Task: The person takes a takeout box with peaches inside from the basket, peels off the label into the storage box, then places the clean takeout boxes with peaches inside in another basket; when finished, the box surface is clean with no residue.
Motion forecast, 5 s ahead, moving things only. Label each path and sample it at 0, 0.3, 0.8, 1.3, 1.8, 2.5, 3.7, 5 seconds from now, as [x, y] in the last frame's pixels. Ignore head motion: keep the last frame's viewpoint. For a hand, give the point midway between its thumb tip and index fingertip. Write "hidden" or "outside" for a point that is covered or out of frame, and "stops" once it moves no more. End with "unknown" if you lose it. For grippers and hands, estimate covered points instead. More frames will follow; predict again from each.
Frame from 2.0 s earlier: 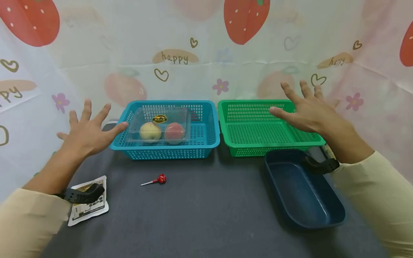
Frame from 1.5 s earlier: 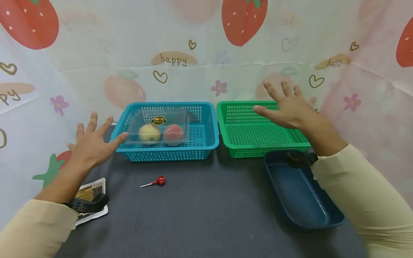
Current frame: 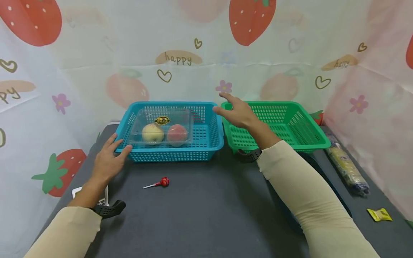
clear plastic takeout box with two peaches: [162, 128] [162, 128] [162, 128] [162, 128] [162, 127] [173, 125] [192, 138] [217, 186]
round black and gold label sticker: [162, 120] [162, 120] [162, 120] [162, 120] [162, 120] [173, 117] [193, 128] [217, 176]
right hand: [214, 103] [205, 106] [191, 115] [184, 121] [181, 123] [192, 119] [224, 130] [243, 174]

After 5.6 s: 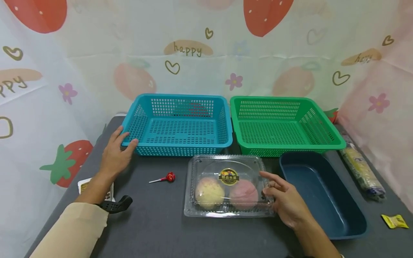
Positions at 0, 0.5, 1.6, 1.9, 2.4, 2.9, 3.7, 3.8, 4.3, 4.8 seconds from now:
left hand: [135, 135] [141, 134] [186, 163] [195, 166] [200, 171] stops
right hand: [254, 176] [255, 176] [254, 177] [254, 177] [254, 178] [262, 160] [234, 159] [232, 161] [227, 165] [227, 170]

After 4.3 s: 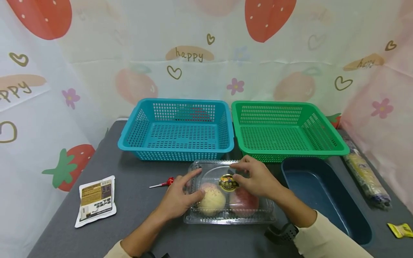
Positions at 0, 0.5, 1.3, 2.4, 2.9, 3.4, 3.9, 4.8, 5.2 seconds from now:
round black and gold label sticker: [228, 183] [228, 183] [228, 183] [227, 183] [227, 183] [227, 183] [229, 180] [298, 173] [315, 184]
right hand: [228, 169] [228, 175] [229, 172] [230, 175] [229, 175] [225, 176] [228, 170] [291, 161] [304, 172]

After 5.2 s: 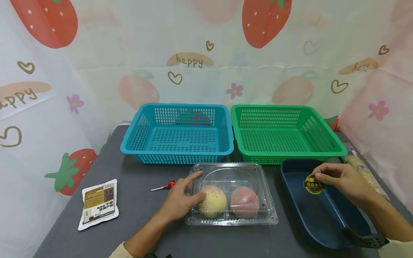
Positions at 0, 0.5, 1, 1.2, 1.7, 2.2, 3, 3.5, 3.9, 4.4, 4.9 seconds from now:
clear plastic takeout box with two peaches: [230, 194] [230, 195] [230, 194] [230, 194] [230, 194] [230, 194] [230, 195] [230, 195] [228, 197] [236, 186] [247, 140]
round black and gold label sticker: [314, 184] [312, 200] [307, 201] [307, 201] [303, 196] stops
left hand: [202, 178] [202, 179] [202, 179] [202, 180] [202, 179] [202, 179] [202, 179] [202, 179] [200, 182] [198, 167] [209, 127]
right hand: [303, 173] [300, 188] [295, 191] [294, 192] [293, 187] [302, 172] [328, 136] [322, 144] stops

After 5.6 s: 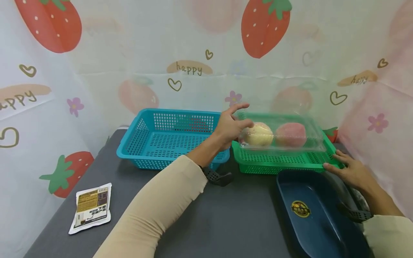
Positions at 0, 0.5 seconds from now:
left hand: [246, 115] [254, 123]

